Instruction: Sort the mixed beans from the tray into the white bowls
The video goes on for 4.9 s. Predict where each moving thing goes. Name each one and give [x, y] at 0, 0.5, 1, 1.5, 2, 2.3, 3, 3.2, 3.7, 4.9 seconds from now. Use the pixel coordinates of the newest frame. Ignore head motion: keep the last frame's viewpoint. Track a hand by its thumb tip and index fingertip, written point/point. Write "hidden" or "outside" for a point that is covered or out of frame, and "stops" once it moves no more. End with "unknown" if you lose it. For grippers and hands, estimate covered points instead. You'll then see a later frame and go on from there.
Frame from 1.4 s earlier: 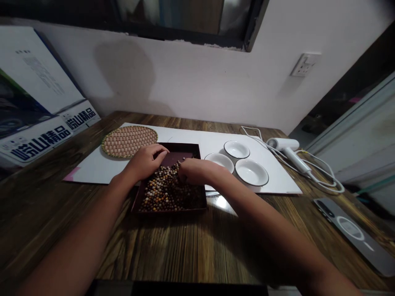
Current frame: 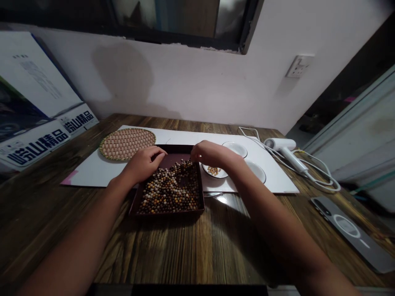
right hand: [200, 160]/[195, 164] [188, 170]/[186, 175] [191, 174]/[187, 180] [188, 175]/[186, 180] [216, 161]/[213, 164] [202, 162]/[198, 165] [172, 180]/[170, 185] [171, 181]/[169, 187] [179, 176]/[173, 183] [211, 163]/[206, 164]

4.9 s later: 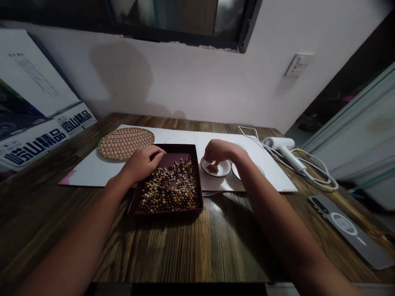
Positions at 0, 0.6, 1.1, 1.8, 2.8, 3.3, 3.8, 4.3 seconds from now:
right hand: [210, 162]/[205, 163] [213, 161]/[209, 162] [184, 177]/[183, 182] [169, 179]/[165, 186] [172, 182]/[169, 187] [215, 160]/[213, 162] [196, 161]/[192, 164] [190, 162]/[189, 164]

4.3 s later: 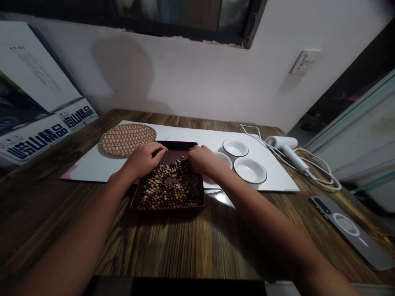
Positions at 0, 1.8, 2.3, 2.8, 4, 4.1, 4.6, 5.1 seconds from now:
right hand: [192, 160]/[191, 162] [214, 159]/[214, 159] [182, 194]/[178, 201] [183, 193]/[181, 198] [182, 194]/[178, 199] [182, 195]/[180, 198] [199, 169]/[200, 174] [221, 159]/[217, 162]

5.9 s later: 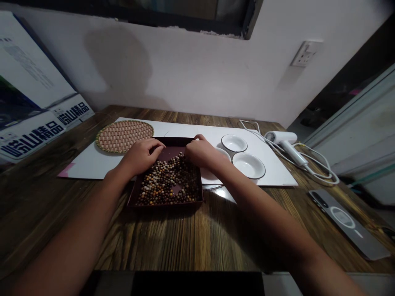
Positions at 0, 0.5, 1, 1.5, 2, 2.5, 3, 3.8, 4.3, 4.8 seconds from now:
right hand: [190, 153]/[189, 158] [189, 159]/[188, 164] [190, 137]/[191, 139] [184, 154]/[183, 158] [183, 155]/[183, 159] [183, 157]/[184, 161] [182, 160]/[183, 164] [184, 159]/[183, 162] [192, 151]/[187, 155] [189, 157]/[189, 164]

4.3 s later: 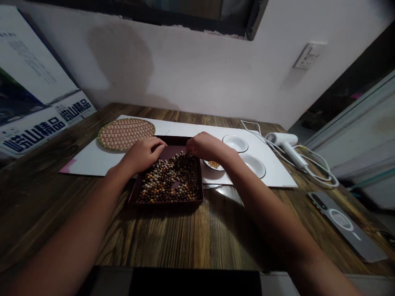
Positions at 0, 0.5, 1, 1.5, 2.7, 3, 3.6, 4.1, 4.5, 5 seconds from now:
left hand: [165, 146]/[167, 148] [165, 146]/[167, 148] [165, 146]/[167, 148] [164, 146]/[167, 148] [165, 146]/[167, 148] [165, 145]/[167, 148] [165, 146]/[167, 148] [165, 146]/[167, 149] [153, 144]/[159, 142] [155, 145]/[165, 143]
right hand: [194, 150]/[188, 154] [190, 156]/[190, 163] [182, 155]/[183, 159] [181, 157]/[182, 163] [193, 149]/[189, 154] [192, 149]/[190, 154] [204, 138]/[200, 142] [218, 148]/[215, 148] [196, 182]/[212, 190] [199, 181]/[207, 193]

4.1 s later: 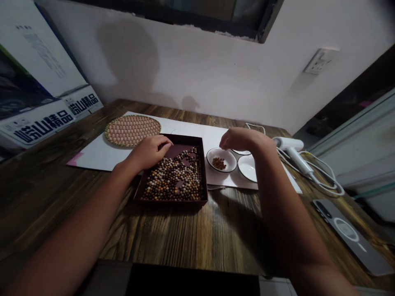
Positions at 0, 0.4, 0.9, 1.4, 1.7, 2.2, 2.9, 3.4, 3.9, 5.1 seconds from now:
left hand: [171, 145]/[173, 148] [159, 142]/[165, 141] [162, 143]/[171, 142] [179, 147]/[187, 150] [176, 150]/[187, 154] [180, 154]/[190, 155] [187, 157]/[193, 160] [201, 152]/[202, 153] [213, 149]/[210, 151] [194, 172]/[200, 174]
right hand: [224, 150]/[221, 149] [202, 182]/[218, 192] [204, 181]/[213, 194] [204, 185]/[211, 196] [203, 185]/[211, 195] [203, 186]/[210, 196] stops

